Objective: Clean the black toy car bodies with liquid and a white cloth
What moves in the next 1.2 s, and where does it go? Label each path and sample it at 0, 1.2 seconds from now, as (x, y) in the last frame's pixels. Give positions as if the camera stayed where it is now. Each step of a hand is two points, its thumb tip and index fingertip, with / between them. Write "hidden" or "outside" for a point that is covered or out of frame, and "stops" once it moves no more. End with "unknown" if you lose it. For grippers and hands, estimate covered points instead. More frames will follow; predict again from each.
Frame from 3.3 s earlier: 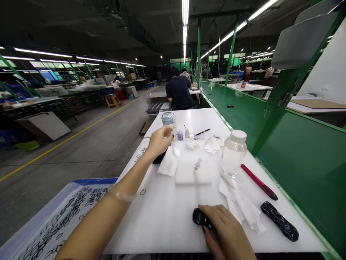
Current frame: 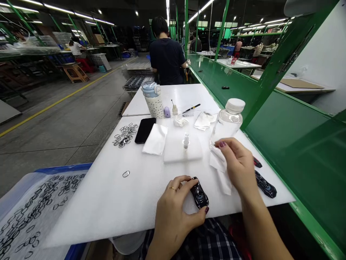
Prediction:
white cleaning cloth: (221, 168) (209, 212)
left hand: (198, 208)/(197, 182) (213, 185)/(207, 193)
right hand: (220, 144)/(215, 145) (230, 182)/(219, 193)

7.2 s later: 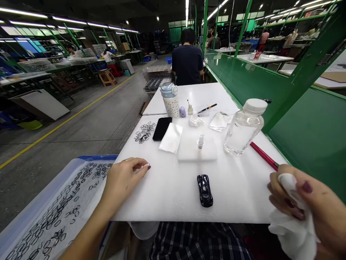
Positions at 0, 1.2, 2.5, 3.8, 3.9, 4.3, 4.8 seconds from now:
white cleaning cloth: hidden (209, 190) (218, 191) stops
left hand: (150, 168)/(148, 167) (198, 198)/(197, 192) (206, 196)/(211, 189) (205, 195)/(205, 181) (204, 196)/(204, 184) (202, 197)/(204, 194) (202, 196)/(201, 189)

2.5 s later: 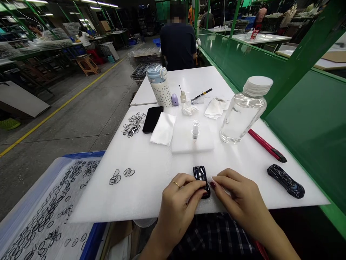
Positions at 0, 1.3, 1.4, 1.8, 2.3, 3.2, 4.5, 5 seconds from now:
left hand: (202, 189)/(208, 182) (201, 188)/(201, 174) (201, 188)/(200, 177) (198, 189)/(200, 187) (198, 188)/(197, 182) (203, 196)/(204, 168) (206, 198)/(206, 175) (202, 191)/(202, 178)
right hand: (216, 184)/(210, 188) (215, 183)/(208, 186) (214, 182)/(209, 187) (214, 183)/(210, 188) (214, 184)/(210, 187) (209, 184)/(209, 184) (225, 184)/(219, 179) (218, 193)/(211, 184)

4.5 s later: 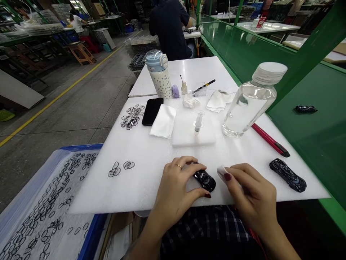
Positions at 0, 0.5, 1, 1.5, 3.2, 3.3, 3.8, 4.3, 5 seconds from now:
black toy car body: (203, 178) (202, 180) (204, 180) (206, 178) outside outside hidden hidden hidden
black toy car body: (306, 109) (306, 109) (306, 109) (306, 109) (345, 145) (342, 139) (199, 182) (199, 179) (199, 178)
clear plastic syringe: (198, 123) (198, 123) (198, 123) (198, 123) (198, 123) (198, 123) (198, 123) (237, 159) (245, 165)
white cleaning cloth: (222, 172) (215, 177) (210, 194) (239, 178) stops
left hand: (206, 190)/(207, 169) (202, 184)/(202, 171) (197, 184)/(204, 172) (199, 179)/(204, 169) (194, 178)/(197, 168) (195, 180)/(198, 166) (202, 195)/(198, 169) (203, 186)/(202, 169) (204, 184)/(204, 169)
right hand: (226, 178)/(220, 173) (218, 186)/(211, 177) (221, 197)/(211, 189) (215, 187)/(211, 179) (342, 143)/outside (335, 139)/outside (200, 138)/(204, 126) unknown

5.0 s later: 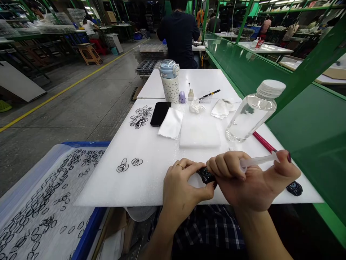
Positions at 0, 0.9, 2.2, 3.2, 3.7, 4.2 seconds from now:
clear plastic syringe: (251, 162) (234, 105) (204, 119) stops
white cleaning cloth: (241, 180) (241, 180) hidden (253, 186) (211, 173) (202, 173)
small black-rimmed oval piece: (139, 162) (139, 162) hidden (183, 165) (212, 171) hidden
left hand: (209, 184)/(209, 169) (207, 187)/(207, 168) (135, 162)/(139, 158) (179, 169)/(176, 163) (203, 174)/(202, 170) (206, 176)/(202, 173)
right hand: (292, 149)/(244, 178) (245, 95)/(217, 123) unknown

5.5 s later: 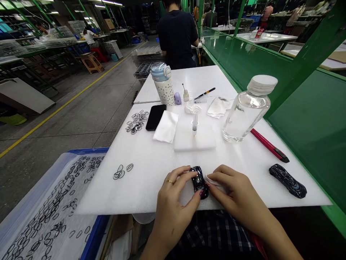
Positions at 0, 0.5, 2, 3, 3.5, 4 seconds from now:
black toy car body: (199, 182) (199, 182) (200, 186) (200, 185) (279, 202) outside
white cleaning cloth: (212, 181) (212, 179) (228, 158) (216, 172) (235, 162) (235, 162)
left hand: (197, 189)/(198, 175) (194, 187)/(199, 174) (205, 196)/(201, 176) (189, 186)/(202, 176) (185, 188)/(188, 164) (188, 189)/(194, 176)
right hand: (210, 184)/(205, 184) (208, 183)/(206, 184) (231, 167)/(226, 160) (225, 181)/(215, 171) unknown

